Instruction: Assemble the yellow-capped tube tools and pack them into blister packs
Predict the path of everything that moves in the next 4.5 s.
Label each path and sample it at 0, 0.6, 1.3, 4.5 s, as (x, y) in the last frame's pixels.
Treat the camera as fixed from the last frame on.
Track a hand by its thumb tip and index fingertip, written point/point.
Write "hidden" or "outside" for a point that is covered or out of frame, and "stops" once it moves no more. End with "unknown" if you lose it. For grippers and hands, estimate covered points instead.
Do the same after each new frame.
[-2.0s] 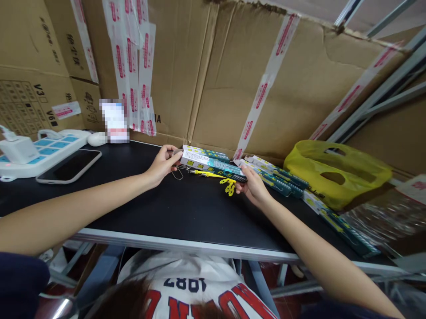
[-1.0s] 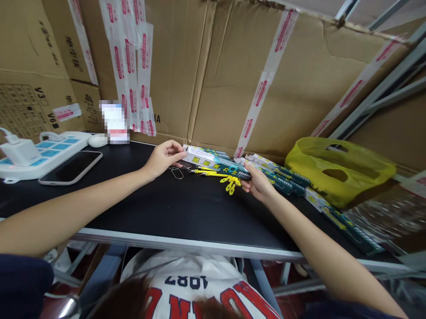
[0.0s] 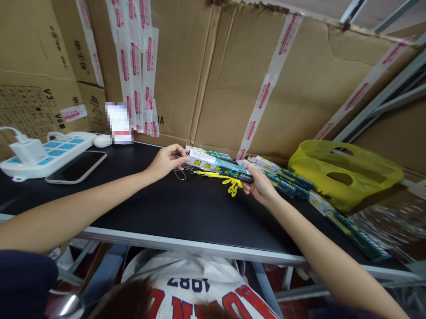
green and white blister pack: (218, 165) (216, 162) (210, 141) (211, 146)
left hand: (190, 160)/(183, 158) (186, 155)/(179, 157) (188, 138)/(188, 138) unknown

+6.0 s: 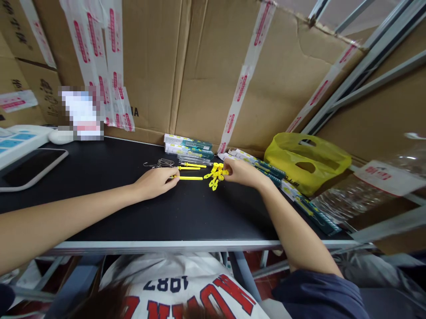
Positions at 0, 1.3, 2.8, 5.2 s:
yellow tube tool with metal tip: (186, 178) (186, 177) (191, 180) (165, 157)
yellow plastic cap: hidden (204, 176) (191, 180) hidden
left hand: (178, 178)/(175, 182) (180, 180)/(177, 183) (182, 181)/(181, 183) (171, 161)/(173, 156)
right hand: (225, 177)/(223, 173) (205, 181)/(202, 177) (191, 190)/(192, 177) (158, 157)/(163, 158)

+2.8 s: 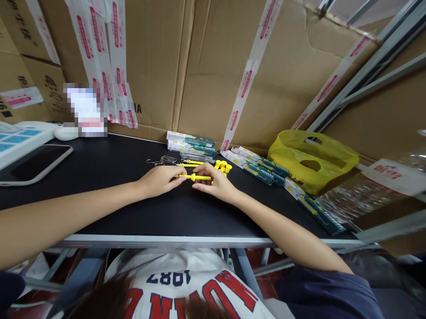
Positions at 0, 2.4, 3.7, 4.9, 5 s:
yellow tube tool with metal tip: (194, 177) (168, 155) (178, 181) (171, 180) (172, 180)
left hand: (185, 179)/(184, 181) (175, 158)/(176, 153) (183, 184)/(177, 185) (181, 181)/(178, 185) (180, 182)/(177, 185)
right hand: (193, 187)/(195, 174) (161, 154)/(166, 156) (184, 182)/(188, 181) (186, 182)/(191, 184) (187, 183)/(191, 185)

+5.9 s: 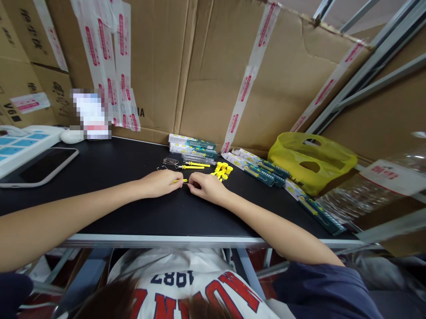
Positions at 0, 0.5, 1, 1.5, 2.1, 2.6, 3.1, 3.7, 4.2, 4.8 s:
yellow tube tool with metal tip: (178, 181) (182, 181) (184, 181) (183, 181) (184, 183) (184, 185) (183, 186) (185, 188) stops
right hand: (190, 186)/(191, 186) (189, 185)/(191, 186) (189, 185)/(192, 188) (188, 183)/(191, 185) (189, 186)/(194, 189) (189, 189)/(194, 192) (189, 190)/(196, 194) (191, 193)/(195, 193) (190, 191)/(195, 192) (192, 196)/(196, 197)

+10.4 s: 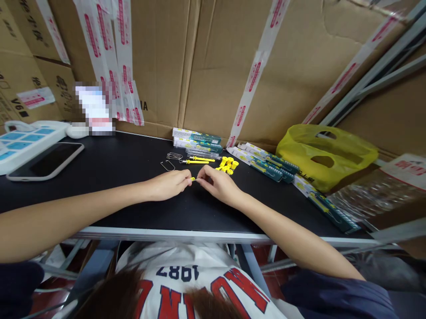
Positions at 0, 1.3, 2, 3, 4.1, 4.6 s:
yellow tube tool with metal tip: (192, 179) (190, 180) (191, 177) (179, 188) (193, 157) (185, 148)
yellow plastic cap: hidden hidden hidden (178, 191) (197, 174) (195, 168)
left hand: (191, 180)/(189, 186) (191, 182)/(188, 188) (191, 179)/(193, 181) (197, 179)/(202, 173) (199, 168)/(198, 165) (192, 151)/(191, 154)
right hand: (198, 181)/(200, 181) (196, 181)/(201, 182) (197, 179)/(202, 183) (198, 181)/(204, 181) (199, 178)/(197, 181) (194, 181)/(190, 185)

